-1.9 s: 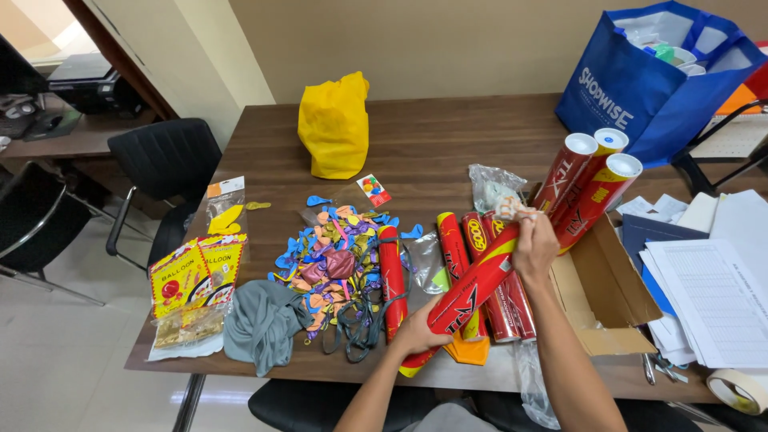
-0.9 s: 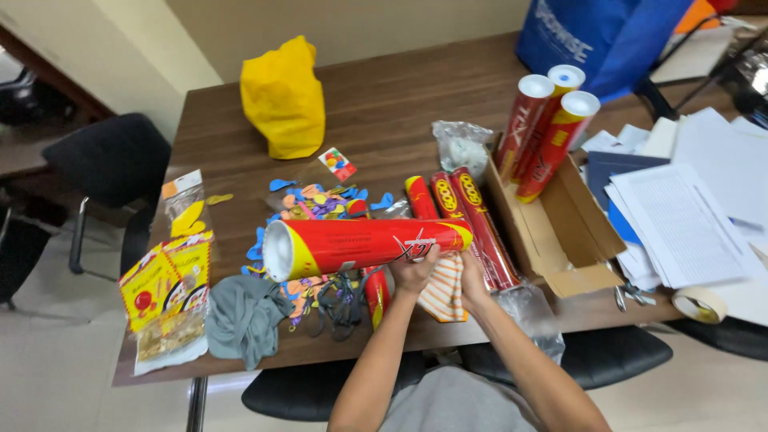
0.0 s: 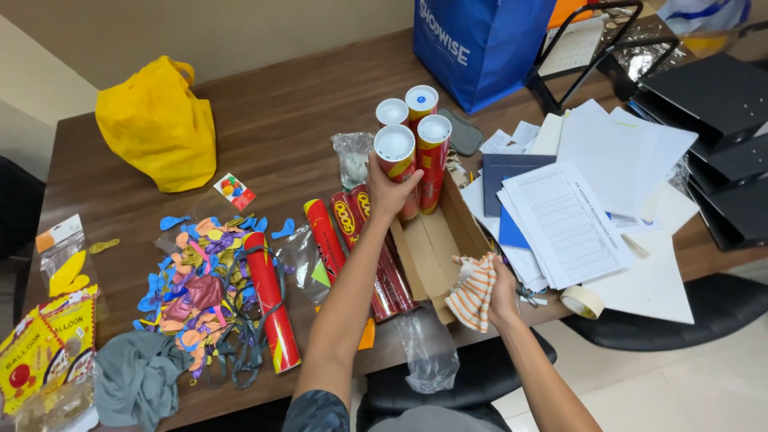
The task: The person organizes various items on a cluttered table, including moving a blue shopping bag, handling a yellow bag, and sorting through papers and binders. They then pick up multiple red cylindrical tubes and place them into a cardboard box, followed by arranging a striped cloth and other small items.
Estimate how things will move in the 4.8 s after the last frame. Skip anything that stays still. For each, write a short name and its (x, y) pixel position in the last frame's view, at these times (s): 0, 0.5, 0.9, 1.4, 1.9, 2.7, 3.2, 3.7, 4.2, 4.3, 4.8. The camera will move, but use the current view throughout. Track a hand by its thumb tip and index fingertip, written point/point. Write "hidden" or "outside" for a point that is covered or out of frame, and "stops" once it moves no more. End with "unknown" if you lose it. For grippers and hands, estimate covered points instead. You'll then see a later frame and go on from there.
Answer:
red and yellow shuttlecock tube: (400, 174) (402, 176) (415, 176) stops
red and yellow shuttlecock tube: (328, 244) (328, 244) (328, 244) (329, 253) (265, 256) (321, 307) (300, 317) (265, 326) (172, 304) (158, 317) (312, 255)
orange and white striped cloth: (473, 292) (457, 277) (445, 275) (421, 270) (309, 277) (363, 227) (368, 228) (324, 219) (295, 327) (324, 329) (396, 321)
left hand: (421, 171)/(387, 149) (419, 172)/(378, 147) (379, 189)/(354, 174) (349, 275)/(335, 273) (300, 284)/(299, 264) (314, 334)/(337, 340) (316, 358)/(306, 332) (296, 352)/(289, 307) (247, 312)/(240, 292) (242, 308)/(224, 296) (363, 299)/(336, 265)
right hand: (493, 256)/(472, 254) (473, 242)/(463, 244) (457, 241)/(449, 245) (428, 269)/(426, 244) (318, 291)/(313, 263) (365, 198)/(363, 204) (365, 194)/(364, 198) (324, 198)/(329, 192) (290, 323)/(289, 295) (312, 303)/(307, 288) (390, 270)/(382, 270)

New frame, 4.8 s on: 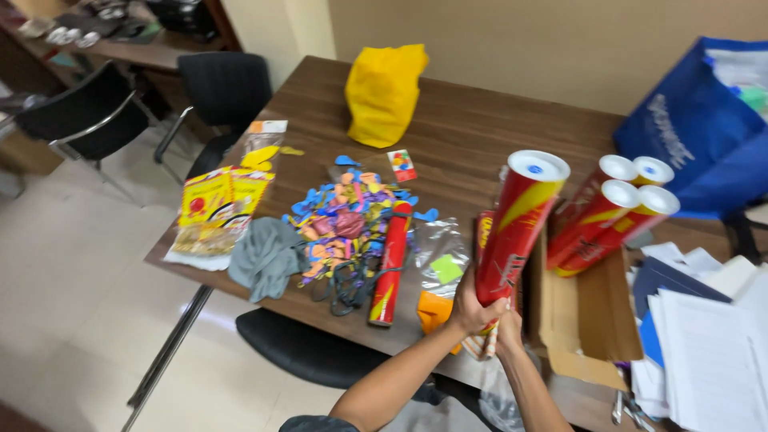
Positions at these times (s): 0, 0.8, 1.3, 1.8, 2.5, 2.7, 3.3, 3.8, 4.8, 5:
red and yellow shuttlecock tube: (514, 238) (649, 278) (611, 251) (625, 246) stops
red and yellow shuttlecock tube: (391, 264) (391, 264) (391, 264) (391, 264) (390, 259) (396, 264) (458, 248) (470, 264) (422, 244) (431, 232)
orange and white striped cloth: (482, 343) (644, 306) (625, 333) (624, 332) (590, 302) (534, 312) (447, 282) (477, 254) (429, 298) (419, 332)
left hand: (506, 301)/(491, 261) (613, 309)/(609, 253) (597, 283)/(579, 248) (599, 282)/(572, 242) (402, 304)/(382, 279) (399, 309)/(377, 278) (436, 299)/(453, 291) (440, 308)/(450, 290) (428, 267)/(424, 253) (437, 265)/(430, 246)
right hand: (502, 297)/(492, 292) (604, 302)/(647, 282) (612, 325)/(631, 317) (610, 325)/(629, 316) (591, 293)/(603, 284) (544, 294)/(540, 286) (437, 298)/(443, 269) (468, 249)/(511, 231) (434, 286)/(439, 273) (452, 295)/(435, 288)

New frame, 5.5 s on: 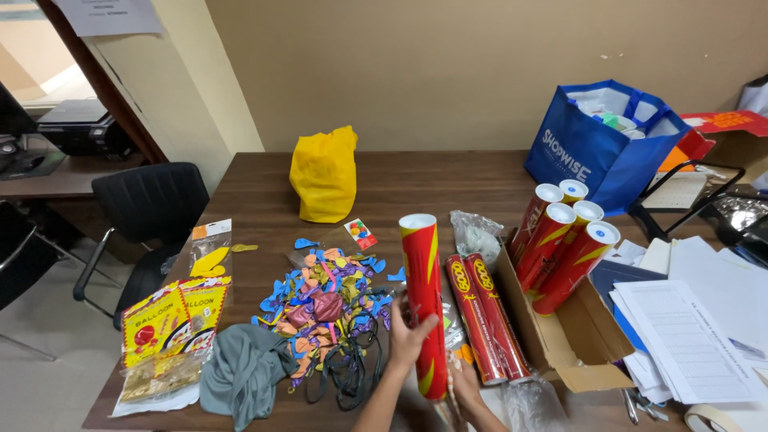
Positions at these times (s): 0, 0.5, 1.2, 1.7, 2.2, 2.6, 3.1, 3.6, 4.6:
red and yellow shuttlecock tube: (426, 306) (464, 367) (547, 273) (554, 271) (553, 268) stops
dark red 5000 shuttlecock tube: (474, 319) (474, 319) (474, 319) (474, 319) (474, 319) (459, 318) (457, 294) (434, 275) (426, 299)
orange and white striped cloth: (450, 406) (510, 298) (594, 376) (647, 384) (636, 368) (620, 359) (539, 326) (428, 324) (441, 261)
left hand: (437, 319)/(411, 289) (460, 382)/(459, 349) (546, 297)/(534, 282) (542, 296)/(521, 272) (540, 296)/(511, 265) (476, 354)/(445, 338) (455, 341)/(447, 318) (408, 348)/(420, 310) (419, 355)/(414, 313)
right hand: (446, 360)/(441, 359) (525, 288)/(501, 279) (599, 356)/(596, 353) (653, 361)/(647, 360) (634, 349)/(629, 349) (615, 340)/(615, 335) (545, 321)/(543, 302) (423, 314)/(444, 284) (439, 266)/(454, 240)

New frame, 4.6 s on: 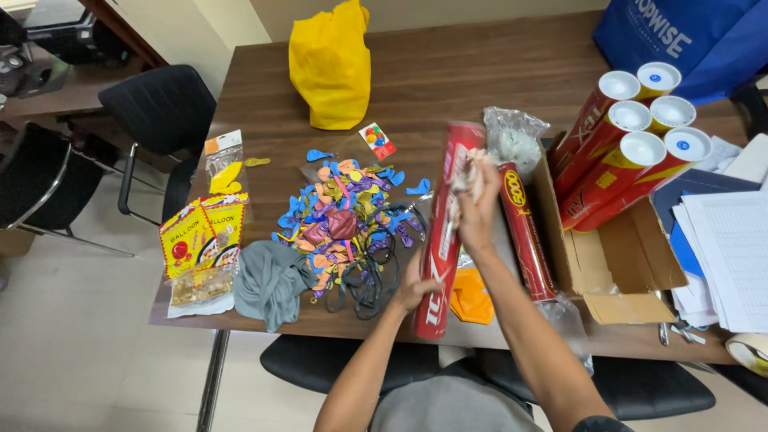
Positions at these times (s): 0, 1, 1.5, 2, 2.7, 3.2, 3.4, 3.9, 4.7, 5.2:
dark red 5000 shuttlecock tube: (448, 230) (662, 211) (643, 219) (640, 209) (645, 206) stops
dark red 5000 shuttlecock tube: (526, 233) (526, 233) (526, 233) (526, 233) (511, 232) (473, 232) (457, 248) (387, 236) (383, 205) (442, 220)
orange and white striped cloth: (466, 186) (671, 253) (645, 266) (638, 269) (605, 275) (527, 245) (496, 236) (434, 265) hidden hidden
left hand: (440, 286)/(436, 241) (634, 277)/(609, 212) (610, 247)/(596, 213) (610, 238)/(597, 209) (528, 270)/(503, 261) (493, 266)/(473, 251) (480, 280)/(469, 261) (417, 247)/(414, 244) (415, 260)/(388, 239) (440, 280)/(436, 258)
right hand: (463, 193)/(482, 161) (656, 259)/(681, 222) (634, 246)/(664, 223) (628, 247)/(645, 247) (591, 260)/(603, 252) (537, 240)/(529, 225) (498, 241)/(490, 233) (440, 276)/(434, 253) (428, 248)/(421, 247) unknown

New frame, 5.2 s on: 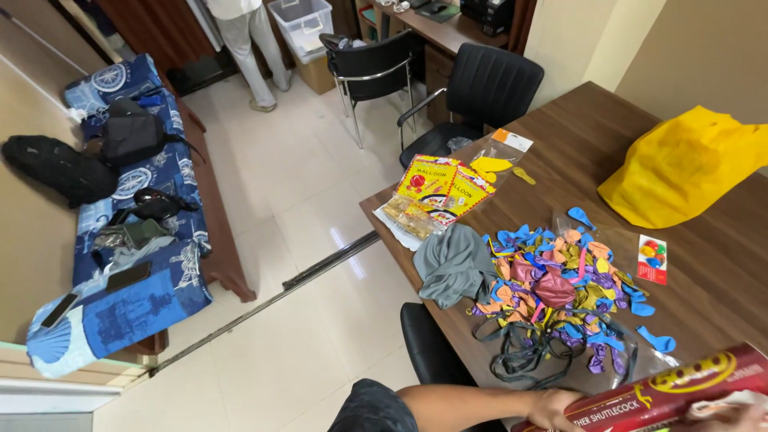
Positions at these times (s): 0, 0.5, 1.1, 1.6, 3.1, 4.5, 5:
dark red 5000 shuttlecock tube: (654, 396) outside outside (575, 371) outside outside outside
orange and white striped cloth: hidden outside outside hidden outside outside (551, 418)
left hand: outside/(594, 410) outside outside/(664, 399) (565, 312)/(580, 289) outside outside/(580, 431) (547, 404)/(548, 401)

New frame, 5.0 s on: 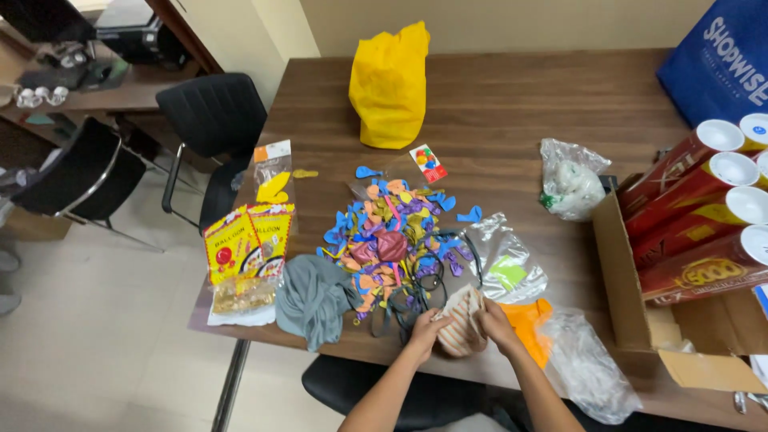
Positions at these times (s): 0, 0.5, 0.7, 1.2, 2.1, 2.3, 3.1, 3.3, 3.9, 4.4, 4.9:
orange and white striped cloth: (461, 322) (464, 321) (479, 319) (571, 344) (591, 369) (587, 366) (561, 358) (550, 354) (527, 356) (599, 392) (713, 391)
open cardboard box: (684, 300) (684, 300) (684, 300) (684, 300) (667, 315) (663, 312) (639, 308) (623, 301) (604, 295) stops
left hand: (451, 316)/(451, 312) (454, 319)/(460, 315) (472, 315)/(477, 309) (572, 342)/(575, 328) (620, 322)/(597, 314) (603, 319)/(591, 316) (580, 313)/(567, 309) (569, 310)/(556, 307) (558, 320)/(541, 320) (650, 365)/(631, 359) (701, 336)/(697, 336)
right hand: (477, 313)/(468, 301) (470, 311)/(479, 301) (492, 313)/(496, 303) (586, 345)/(585, 325) (688, 329)/(679, 314) (692, 331)/(679, 316) (669, 331)/(655, 317) (655, 325)/(643, 312) (636, 318)/(628, 309) (645, 331)/(638, 320) (715, 350)/(697, 340)

